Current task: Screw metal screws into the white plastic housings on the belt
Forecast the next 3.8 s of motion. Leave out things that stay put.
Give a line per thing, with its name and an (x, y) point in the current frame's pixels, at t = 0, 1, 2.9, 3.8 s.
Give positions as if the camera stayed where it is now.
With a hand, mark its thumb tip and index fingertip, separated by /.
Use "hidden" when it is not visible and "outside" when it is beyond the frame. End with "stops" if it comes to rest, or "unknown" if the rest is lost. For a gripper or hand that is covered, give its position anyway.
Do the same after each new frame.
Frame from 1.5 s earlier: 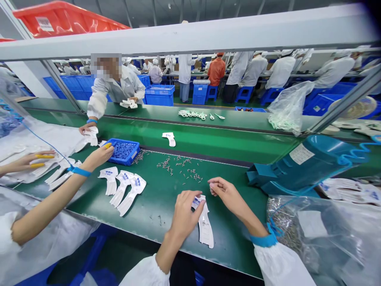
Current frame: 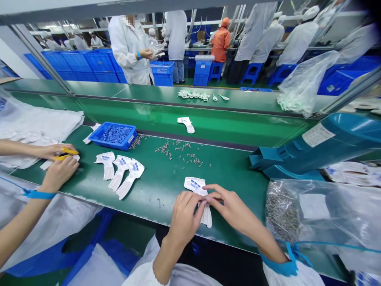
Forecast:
white plastic housing with blue print: (199, 196) (192, 198) hidden (243, 135)
white plastic housing with blue print: (131, 176) (131, 176) (131, 176) (191, 191)
left hand: (204, 203)/(207, 202) (212, 216)/(205, 193) (187, 201)/(188, 187) (192, 210)/(197, 205)
right hand: (207, 197)/(201, 190) (208, 205)/(208, 210) unknown

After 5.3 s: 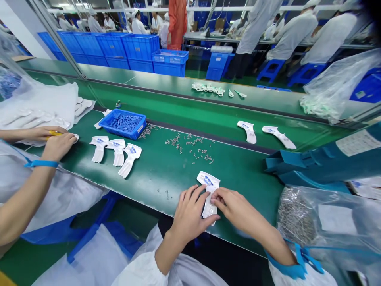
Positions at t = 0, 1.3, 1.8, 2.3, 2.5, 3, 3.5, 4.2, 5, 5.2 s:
white plastic housing with blue print: (210, 191) (209, 192) (212, 191) (214, 194) (214, 194) (214, 194) (212, 189) (212, 188) (233, 144) (231, 114)
left hand: (219, 218)/(212, 195) (219, 217)/(212, 195) (195, 168)/(197, 163) (204, 171)/(207, 172) (207, 182)/(209, 181) (207, 189)/(208, 188) (216, 215)/(212, 200) (215, 212)/(210, 196) (211, 161)/(217, 148) (222, 126)/(219, 118)
right hand: (212, 198)/(213, 204) (214, 200)/(215, 200) (218, 195)/(219, 200) (218, 188)/(214, 187) (212, 182)/(207, 180) (212, 187)/(210, 186) (217, 199)/(216, 204) (215, 196)/(218, 191) (235, 162)/(233, 163) (237, 161)/(234, 161)

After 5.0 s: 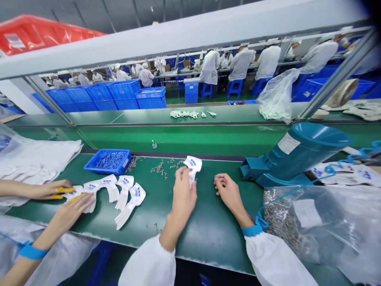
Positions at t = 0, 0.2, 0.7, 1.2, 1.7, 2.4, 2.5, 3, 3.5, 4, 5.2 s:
white plastic housing with blue print: (192, 168) (194, 140) (212, 145) stops
white plastic housing with blue print: (132, 204) (132, 204) (132, 204) (155, 204) (190, 207) (189, 205) (189, 205) (189, 207) (189, 207) (190, 208) (183, 208)
left hand: (192, 182)/(193, 170) (197, 148)/(193, 141) (179, 172)/(179, 174) (160, 228)/(165, 220) (198, 232)/(204, 223) (198, 228)/(200, 221) (198, 230)/(200, 222) (203, 231)/(193, 207) (203, 231)/(192, 206) (203, 231)/(191, 206) (196, 226)/(190, 209)
right hand: (215, 179)/(215, 179) (216, 177)/(215, 178) (204, 183)/(201, 170) (202, 183)/(194, 179) (213, 186)/(206, 182) (197, 221)/(194, 214) (197, 221)/(194, 215) (196, 214)/(191, 209) (197, 213)/(192, 208) (204, 196)/(202, 191) (195, 217)/(193, 211)

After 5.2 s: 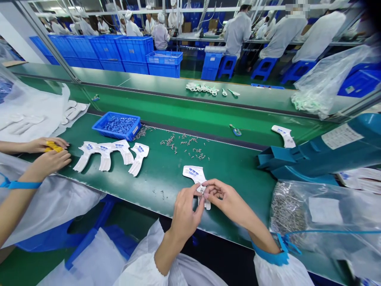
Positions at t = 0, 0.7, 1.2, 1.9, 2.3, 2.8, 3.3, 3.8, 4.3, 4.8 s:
white plastic housing with blue print: (198, 182) (199, 183) (199, 178) (227, 101) (250, 110) stops
white plastic housing with blue print: (139, 158) (139, 158) (139, 158) (139, 158) (139, 158) (150, 167) (201, 184) (206, 180) stops
left hand: (203, 199)/(201, 184) (210, 206)/(202, 183) (208, 197)/(202, 175) (218, 118)/(214, 112) (179, 135)/(176, 127) (152, 185)/(148, 176) (199, 209)/(198, 192) (210, 200)/(215, 190) (208, 199)/(213, 188) (209, 201)/(204, 183)
right hand: (205, 192)/(202, 186) (209, 188)/(200, 184) (213, 177)/(210, 174) (245, 155)/(234, 158) (264, 154)/(234, 153) (213, 161)/(209, 156) (215, 162)/(210, 160) (213, 194)/(208, 182) (214, 197)/(207, 182) (208, 188)/(201, 174)

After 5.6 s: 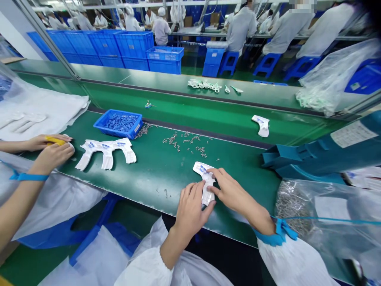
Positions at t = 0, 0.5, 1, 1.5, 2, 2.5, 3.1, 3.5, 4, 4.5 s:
white plastic housing with blue print: (206, 180) (207, 183) (206, 182) (206, 182) (207, 183) (205, 173) (233, 116) (267, 124) stops
white plastic housing with blue print: (127, 149) (127, 149) (127, 149) (127, 149) (127, 149) (127, 149) (127, 149) (125, 148) (184, 174) (199, 179)
left hand: (213, 202)/(207, 182) (211, 202)/(207, 183) (213, 202)/(207, 183) (213, 202)/(207, 184) (212, 201)/(206, 183) (210, 199)/(204, 180) (192, 193)/(191, 178) (136, 162)/(133, 155) (184, 196)/(192, 191) (204, 197)/(206, 196)
right hand: (210, 186)/(204, 173) (219, 163)/(216, 162) (213, 193)/(212, 195) (211, 189)/(210, 193) (210, 187)/(213, 183) (209, 185)/(210, 182) (226, 130)/(223, 129) (206, 159)/(200, 157) (217, 163)/(212, 160) (205, 190)/(205, 189)

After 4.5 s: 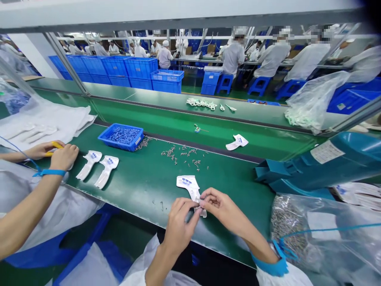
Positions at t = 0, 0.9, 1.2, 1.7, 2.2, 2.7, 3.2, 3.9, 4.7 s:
left hand: (198, 209)/(200, 208) (200, 208)/(196, 196) (201, 209)/(196, 196) (201, 209)/(195, 192) (200, 210)/(194, 193) (196, 207)/(193, 196) (199, 207)/(194, 194) (205, 214)/(196, 194) (200, 209)/(191, 188)
right hand: (199, 201)/(199, 200) (198, 196)/(198, 201) (196, 196)/(197, 202) (198, 197)/(199, 197) (208, 169)/(206, 167) (198, 195)/(202, 196) (199, 204)/(198, 208) (202, 198)/(202, 197) (194, 197)/(194, 198)

